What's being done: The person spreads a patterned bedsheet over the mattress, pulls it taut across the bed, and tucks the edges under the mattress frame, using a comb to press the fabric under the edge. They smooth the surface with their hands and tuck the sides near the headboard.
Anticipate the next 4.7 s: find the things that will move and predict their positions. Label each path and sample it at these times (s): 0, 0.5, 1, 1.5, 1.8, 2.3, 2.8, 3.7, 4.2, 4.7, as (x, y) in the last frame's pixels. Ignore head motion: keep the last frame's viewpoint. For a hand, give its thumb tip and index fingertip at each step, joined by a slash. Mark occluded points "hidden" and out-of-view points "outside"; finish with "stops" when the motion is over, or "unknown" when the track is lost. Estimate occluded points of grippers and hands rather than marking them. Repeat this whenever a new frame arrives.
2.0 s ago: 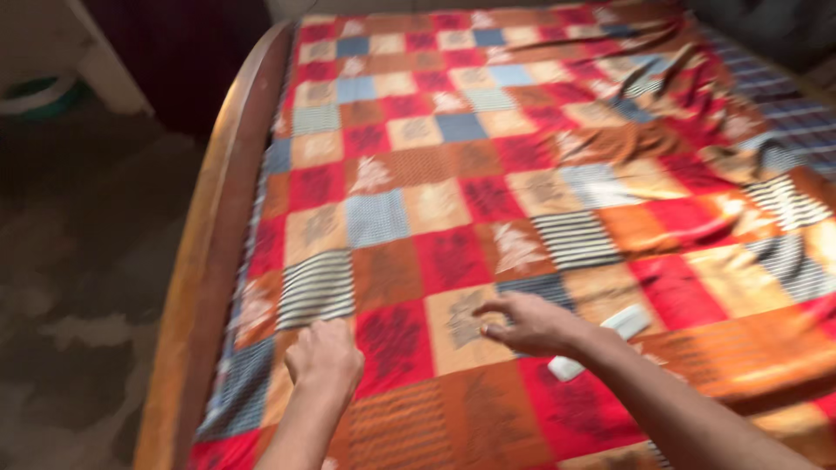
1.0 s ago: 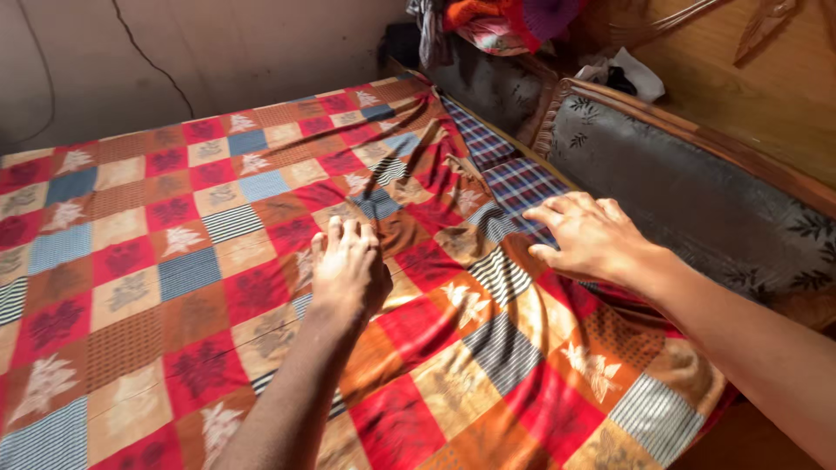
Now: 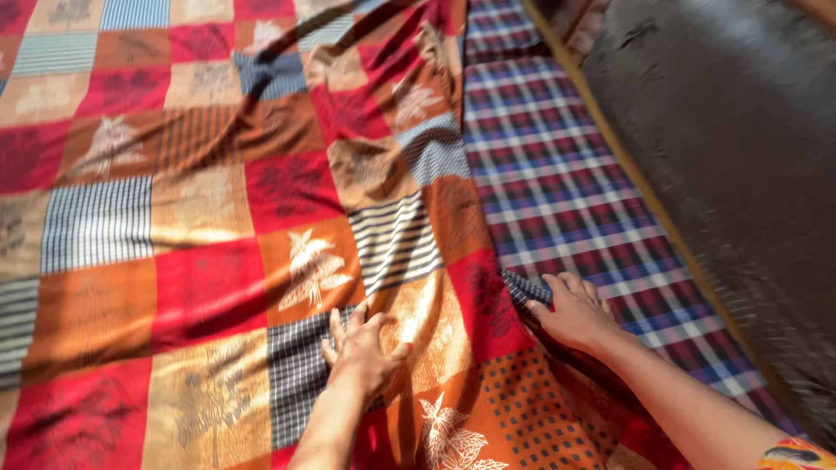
red and orange patchwork bedsheet: (248, 196) (257, 223) (321, 247) (338, 277) (349, 297) (420, 339) (391, 337) (357, 347) (311, 348) (311, 348)
left hand: (412, 351)/(393, 323) (404, 378)/(411, 352) (428, 413)/(428, 406) outside/(474, 411) outside/(496, 440) outside/(520, 469) outside outside outside/(270, 465) outside/(266, 463)
right hand: (531, 307)/(549, 279) (558, 284)/(561, 294) (768, 345)/(767, 307) (737, 364)/(728, 308) (733, 366)/(750, 374) outside outside (668, 407)/(681, 373) (496, 415)/(495, 365) (443, 425)/(442, 386)

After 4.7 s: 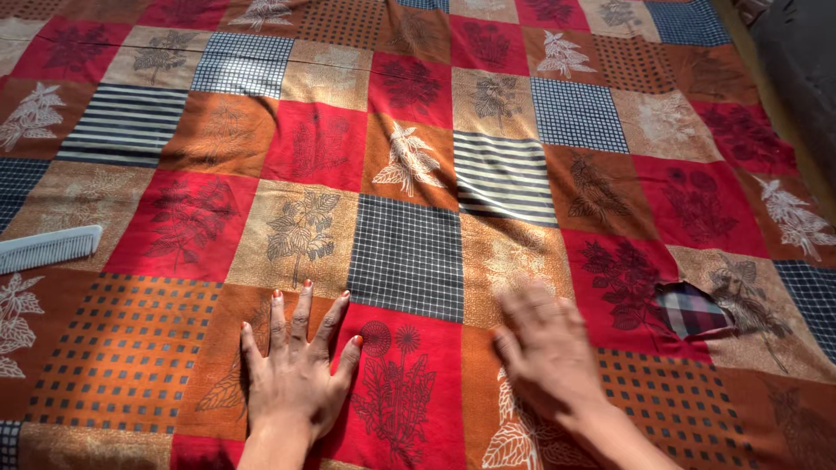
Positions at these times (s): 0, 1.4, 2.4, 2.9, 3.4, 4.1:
red and orange patchwork bedsheet: (398, 215) (611, 273) (618, 347) (391, 217) stops
left hand: (355, 345)/(341, 287) (757, 442)/(738, 368) outside/(744, 434) outside/(645, 428) (153, 427)/(151, 366) outside
right hand: (510, 325)/(516, 293) outside outside outside outside/(187, 393) outside

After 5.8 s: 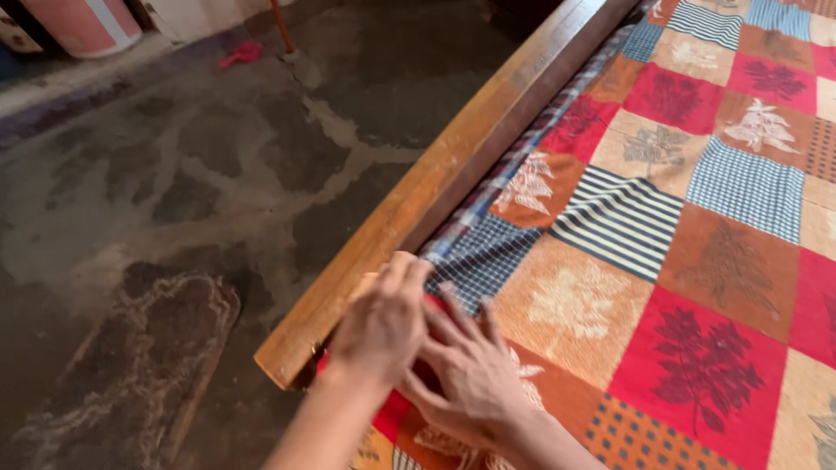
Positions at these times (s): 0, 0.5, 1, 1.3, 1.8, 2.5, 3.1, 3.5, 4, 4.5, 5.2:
red and orange patchwork bedsheet: (666, 248) (644, 238) (637, 249) (641, 213) (653, 245) (687, 331) stops
left hand: (407, 301)/(416, 266) (482, 217)/(452, 236) (466, 224)/(463, 219) (465, 218)/(467, 206) (442, 247)/(453, 229) (505, 383)/(549, 329) (664, 453)/(617, 372) (658, 449)/(611, 371) (661, 445)/(616, 373) (667, 441)/(614, 370) (658, 438)/(613, 368)
right hand: (425, 361)/(426, 320) (564, 213)/(585, 187) (588, 148)/(603, 136) (509, 183)/(505, 170) (485, 296)/(490, 257) outside/(715, 410) outside/(758, 427) outside/(760, 427) outside/(760, 433) outside outside

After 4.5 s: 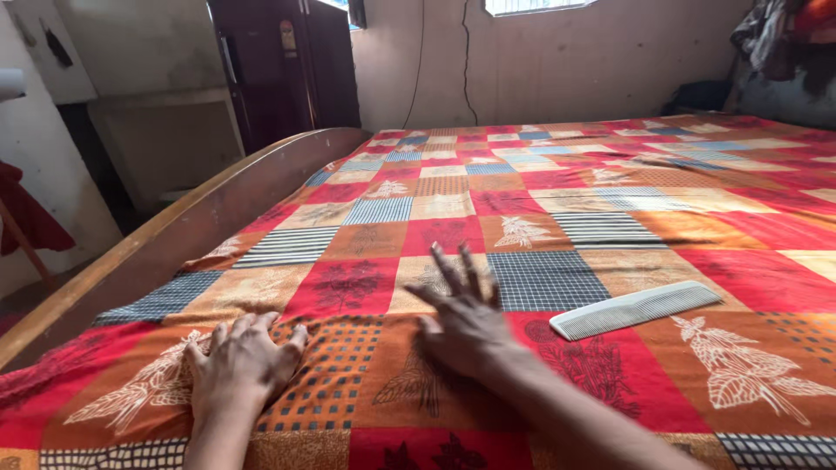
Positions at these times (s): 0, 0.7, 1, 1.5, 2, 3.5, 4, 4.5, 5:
red and orange patchwork bedsheet: (509, 228) (509, 228) (509, 228) (509, 228) (509, 228) outside outside outside outside
white plastic comb: (634, 309) (674, 296) (662, 316) (672, 316) outside outside outside outside outside
left hand: (301, 327)/(266, 311) (299, 331)/(267, 312) (296, 327)/(266, 315) (334, 392)/(319, 372) (329, 394)/(310, 376) outside/(344, 410) outside/(344, 412) outside/(207, 424) outside
right hand: (425, 324)/(410, 286) (633, 325)/(626, 297) (671, 352)/(687, 296) (718, 336)/(712, 305) outside outside outside outside outside

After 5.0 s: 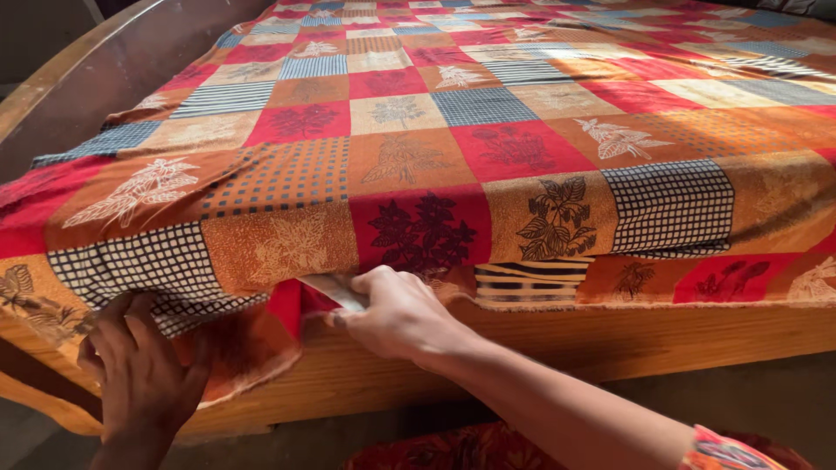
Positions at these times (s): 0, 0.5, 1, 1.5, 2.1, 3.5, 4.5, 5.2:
red and orange patchwork bedsheet: (444, 137) (435, 132) (425, 131) (418, 140) (402, 153) (389, 131) (463, 137) (504, 114)
white plastic comb: (340, 294) (308, 302) (251, 311) (227, 309) (159, 306) (249, 309) (542, 287) (505, 280)
left hand: (208, 335)/(148, 294) (179, 328)/(140, 310) (127, 301)/(118, 314) (123, 285)/(107, 273) (103, 307)/(102, 299) (119, 285)/(49, 253) (434, 301)/(414, 267) (448, 261)/(433, 229)
right hand: (334, 320)/(355, 293) (308, 336)/(328, 301) (255, 342)/(280, 329) (209, 344)/(224, 319) (155, 326)/(178, 318) (246, 344)/(265, 308) (559, 312)/(558, 283) (521, 296)/(537, 295)

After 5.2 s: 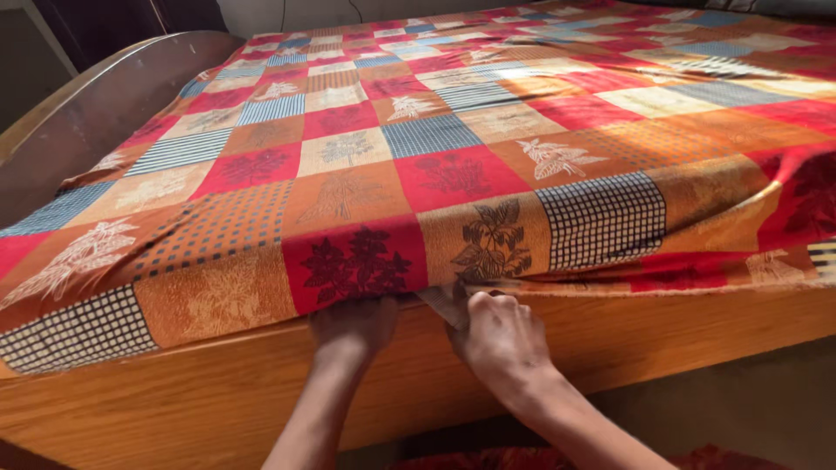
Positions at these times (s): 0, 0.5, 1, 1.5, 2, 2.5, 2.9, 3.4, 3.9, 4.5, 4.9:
red and orange patchwork bedsheet: (431, 144) (442, 144) (471, 130) (532, 66) (532, 66) (601, 52) (603, 55) (665, 39) stops
white plastic comb: (447, 307) (617, 306) (575, 293) (756, 165) (644, 140) (653, 149) (644, 158) (653, 152) outside outside outside
left hand: (391, 291)/(376, 261) (386, 294)/(372, 287) (432, 320)/(434, 323) (578, 185)/(568, 164) (602, 155)/(589, 161) (658, 130)/(654, 122) (651, 140)/(636, 123) (664, 151)/(620, 136) outside (731, 221)/(794, 134) (749, 238)/(812, 150)
right hand: (457, 323)/(475, 319) (626, 343)/(638, 304) (595, 316)/(605, 302) (772, 213)/(781, 184) (724, 131)/(741, 118) (831, 237)/(821, 250) outside/(823, 261) outside outside outside outside

